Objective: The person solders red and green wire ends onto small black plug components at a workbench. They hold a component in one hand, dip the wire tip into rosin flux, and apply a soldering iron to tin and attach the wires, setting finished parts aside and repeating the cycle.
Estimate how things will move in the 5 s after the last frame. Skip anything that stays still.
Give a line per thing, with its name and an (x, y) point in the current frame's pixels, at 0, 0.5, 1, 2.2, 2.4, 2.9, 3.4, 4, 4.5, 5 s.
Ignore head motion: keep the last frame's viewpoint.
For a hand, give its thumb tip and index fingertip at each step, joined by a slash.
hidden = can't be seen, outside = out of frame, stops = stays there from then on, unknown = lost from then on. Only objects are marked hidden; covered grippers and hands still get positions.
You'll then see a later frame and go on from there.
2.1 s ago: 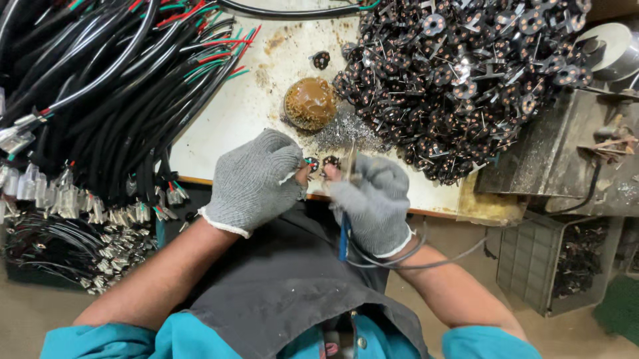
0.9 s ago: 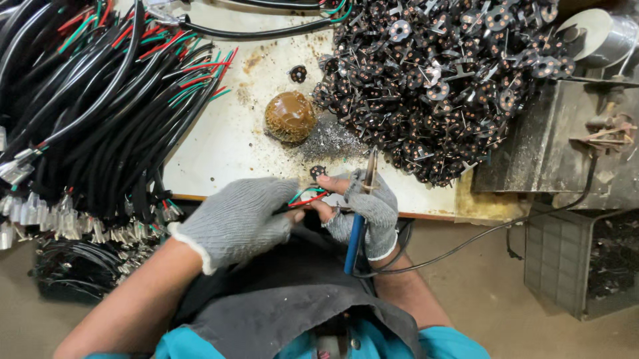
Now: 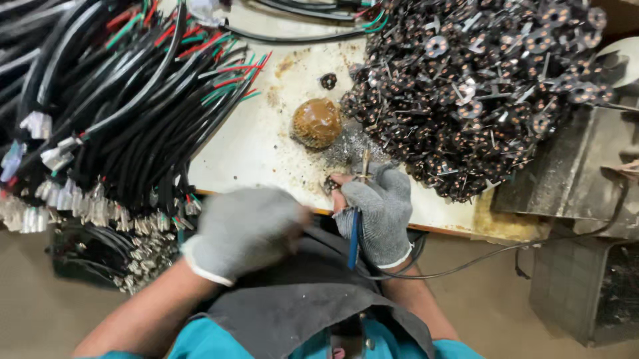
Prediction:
blue-handled soldering iron: (358, 211) (354, 215) (355, 218) (387, 238) (395, 236) (396, 231) (390, 230) (388, 222) (378, 208) (367, 202)
black cable with red and green wires: hidden (199, 131) (196, 202) (313, 225) (311, 220) (309, 217) (307, 216) (311, 217) (263, 145) (268, 129)
left hand: (297, 227)/(297, 223) (207, 140)/(191, 135) (205, 182)/(196, 171) (330, 236)/(326, 213) (331, 228)/(323, 215) (328, 230)/(317, 217) (322, 231)/(315, 217) (321, 231)/(319, 216) (289, 152)/(278, 150) (294, 133)/(279, 131)
right hand: (336, 194)/(336, 180) (320, 197)/(333, 189) (318, 203)/(334, 186) (341, 228)/(336, 221) (339, 224)/(343, 218) (338, 225)/(349, 217) (335, 229)/(343, 221) (337, 224)/(348, 213) (340, 192)/(372, 184) (338, 185)/(343, 181)

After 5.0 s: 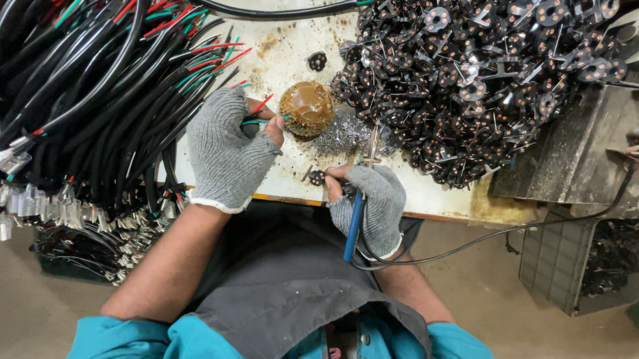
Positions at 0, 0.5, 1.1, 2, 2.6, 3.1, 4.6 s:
blue-handled soldering iron: (361, 194) (352, 197) (360, 224) (342, 229) (352, 232) (341, 232) (365, 206)
black cable with red and green wires: (251, 118) (249, 121) (299, 181) (304, 180) stops
left hand: (281, 121)/(263, 120) (280, 120)/(261, 120) (297, 186)/(294, 181) (302, 189)/(295, 177) (301, 186)/(293, 177) stops
right hand: (330, 177)/(336, 173) (319, 193)/(323, 172) (340, 235)/(351, 195) (328, 222)/(325, 208) (336, 224)/(336, 207) (331, 228)/(324, 211) (333, 183)/(360, 183)

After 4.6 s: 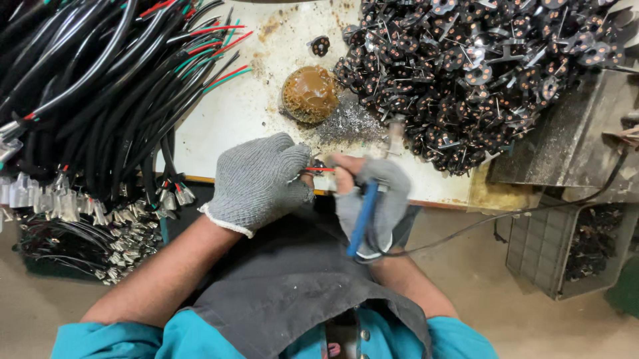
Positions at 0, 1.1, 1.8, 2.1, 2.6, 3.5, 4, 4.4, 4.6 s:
blue-handled soldering iron: (372, 191) (376, 192) (382, 190) (377, 189) (383, 188) (382, 188) (386, 176) (382, 178) (379, 180)
black cable with red and green wires: (310, 170) (303, 179) (302, 181) (304, 181) (307, 186) (309, 188) (251, 102) (255, 100) (257, 102)
small round black plug component: (318, 166) (317, 156) (322, 151) (321, 151) (322, 154) (315, 150) (259, 66) (261, 61) (263, 62)
left hand: (305, 177)/(297, 168) (316, 192)/(313, 171) (321, 195)/(314, 186) (320, 191)/(315, 185) (319, 197)/(315, 185) (323, 197)/(312, 190) (278, 105)/(263, 103) (282, 103)/(269, 102) (281, 106)/(269, 102)
right hand: (340, 169)/(368, 169) (325, 175)/(333, 176) (329, 187)/(337, 183) (323, 207)/(335, 173) (329, 191)/(348, 181) (329, 194)/(341, 189) (345, 168)/(367, 160) (340, 165)/(348, 163) (339, 167)/(348, 165)

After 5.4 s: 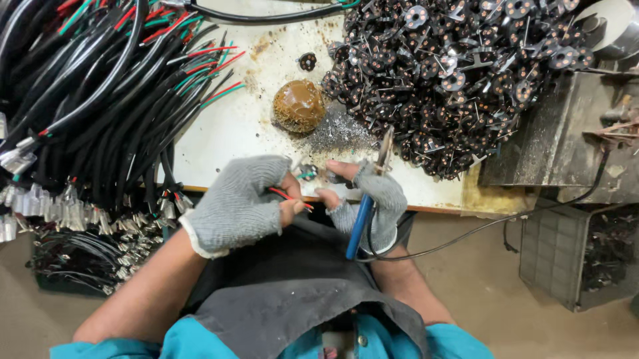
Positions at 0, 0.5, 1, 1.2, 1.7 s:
blue-handled soldering iron: (368, 196) (346, 194) (343, 183) (343, 185) (346, 193)
black cable with red and green wires: (282, 193) (296, 206) (296, 171) stops
small round black plug component: (308, 173) (316, 185) (305, 167) stops
left hand: (293, 210)/(289, 205) (299, 222)/(295, 213) (299, 180)/(290, 171) stops
right hand: (318, 192)/(334, 169) (314, 188)/(317, 173) (305, 186)/(318, 163) (303, 187)/(319, 164) (306, 204)/(321, 169)

